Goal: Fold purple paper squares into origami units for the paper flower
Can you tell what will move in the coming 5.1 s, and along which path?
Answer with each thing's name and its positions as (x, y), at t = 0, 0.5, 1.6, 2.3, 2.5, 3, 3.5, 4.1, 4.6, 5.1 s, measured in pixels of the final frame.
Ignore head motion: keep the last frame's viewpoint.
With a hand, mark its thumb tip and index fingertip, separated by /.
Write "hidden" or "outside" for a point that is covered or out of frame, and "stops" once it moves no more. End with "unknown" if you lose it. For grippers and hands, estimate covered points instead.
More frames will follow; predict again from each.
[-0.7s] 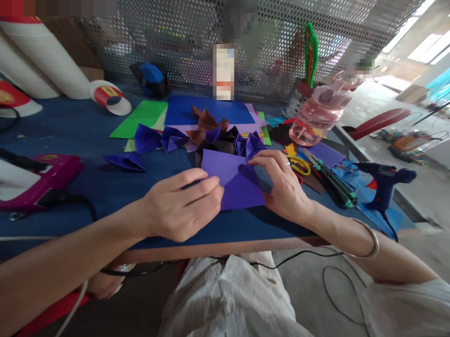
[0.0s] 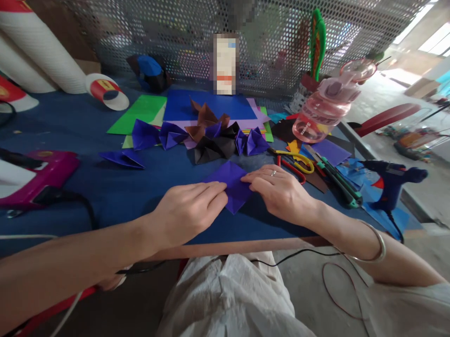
purple paper square: (231, 186) (232, 196) (227, 198) (227, 198) (227, 199) (222, 191) (216, 204) (222, 202) (225, 201) (230, 203)
left hand: (218, 196)/(222, 201) (217, 205)/(222, 210) (222, 202)/(214, 211) (232, 202)/(220, 173) (236, 202)/(222, 174) (221, 171)/(217, 167) (231, 189)/(228, 188) (228, 183)/(215, 210) (232, 191)/(211, 212) (232, 194)/(208, 212)
right hand: (260, 185)/(246, 196) (247, 204)/(239, 200) (231, 187)/(239, 192) (236, 192)/(235, 184) (237, 192)/(239, 193) (249, 187)/(248, 193) (240, 213)/(238, 214) (237, 193)/(247, 200) (239, 192)/(247, 201) (231, 192)/(234, 192)

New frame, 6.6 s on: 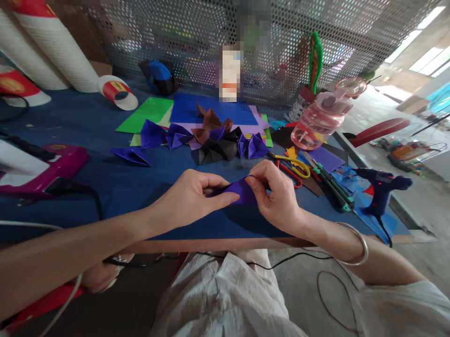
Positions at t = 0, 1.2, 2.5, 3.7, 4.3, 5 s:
purple paper square: (238, 195) (241, 182) (243, 184) (242, 206) (243, 201) (242, 200)
left hand: (239, 195)/(235, 197) (240, 187)/(223, 191) (230, 193)/(214, 205) (234, 215)/(238, 211) stops
right hand: (250, 176)/(252, 185) (260, 164)/(262, 172) (255, 164)/(260, 169) (236, 186)/(238, 184) (253, 195)/(255, 189) (254, 198)/(256, 186)

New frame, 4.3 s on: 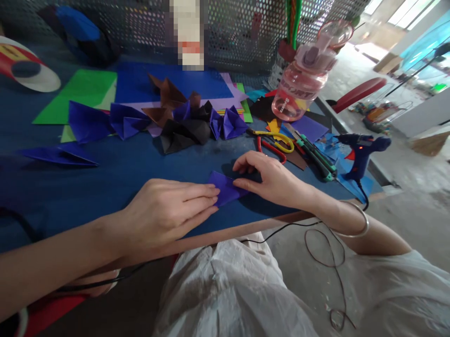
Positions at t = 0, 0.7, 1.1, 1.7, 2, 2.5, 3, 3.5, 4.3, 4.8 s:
left hand: (213, 206)/(217, 203) (212, 207)/(218, 203) (206, 207)/(218, 204) (216, 229)/(218, 206) (209, 244)/(222, 203) (209, 239)/(220, 203) (213, 242)/(217, 204) (220, 266)/(226, 206) (189, 249)/(205, 215) (169, 258)/(193, 219)
right hand: (234, 181)/(235, 174) (236, 183)/(236, 171) (253, 183)/(247, 166) (234, 218)/(223, 212) (237, 215)/(229, 212) (266, 208)/(247, 199) (239, 207)/(230, 208) (247, 210)/(230, 202) (261, 203)/(242, 200) (271, 199)/(251, 197)

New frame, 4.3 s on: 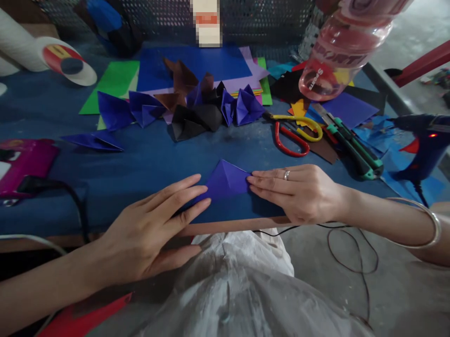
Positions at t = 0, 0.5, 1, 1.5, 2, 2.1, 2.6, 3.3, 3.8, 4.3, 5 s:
purple paper square: (224, 183) (227, 182) (224, 183) (210, 158) (214, 150) (213, 151) (211, 152) (218, 179) (218, 176) (214, 178) (219, 176)
left hand: (194, 234)/(210, 204) (177, 239)/(197, 207) (185, 207)/(202, 202) (199, 116)/(217, 136) (205, 135)/(206, 140) (204, 138)/(206, 137) (198, 140)/(205, 124) (210, 167)/(219, 146) (209, 202)/(212, 188) (193, 188)/(197, 189) (190, 216)/(223, 202)
right hand: (271, 200)/(250, 193) (283, 196)/(261, 191) (260, 171)/(246, 159) (236, 155)/(221, 164) (246, 155)/(230, 171) (247, 154)/(231, 170) (233, 166)/(226, 162) (235, 182)/(235, 188) (237, 186)/(236, 191) (228, 192)/(236, 182) (237, 165)/(231, 152)

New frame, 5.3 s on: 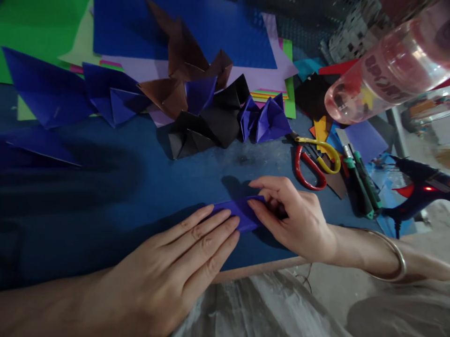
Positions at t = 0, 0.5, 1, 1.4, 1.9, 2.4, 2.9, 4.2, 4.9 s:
left hand: (201, 265)/(239, 240) (224, 268)/(238, 237) (232, 275)/(242, 237) (227, 271)/(242, 238) (229, 269)/(241, 234) (233, 272)/(242, 233) (232, 277)/(240, 238) (229, 269)/(240, 230) (206, 265)/(232, 241)
right hand: (255, 199)/(250, 187) (258, 196)/(251, 189) (259, 196)/(249, 189) (258, 196)/(247, 190) (257, 196)/(249, 186) (258, 193)/(249, 182) (244, 219)/(236, 211) (263, 227)/(242, 219) (268, 243)/(254, 242)

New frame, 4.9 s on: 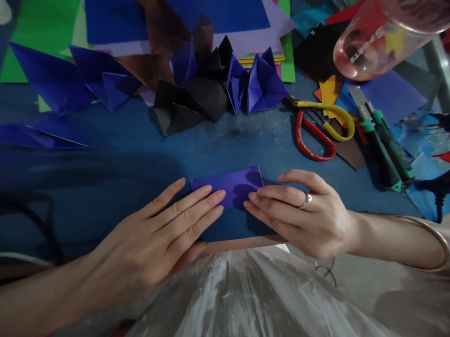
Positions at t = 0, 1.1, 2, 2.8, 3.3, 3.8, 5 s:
left hand: (200, 235)/(224, 212) (212, 228)/(224, 218) (205, 255)/(224, 232) (198, 226)/(221, 219) (166, 224)/(206, 216) (167, 223)/(204, 210) (195, 188)/(215, 174)
right hand: (262, 214)/(249, 216) (256, 213)/(252, 211) (255, 210)/(256, 212) (267, 215)/(258, 218) (274, 206)/(278, 217) (260, 203)/(241, 184) (256, 185)/(253, 192)

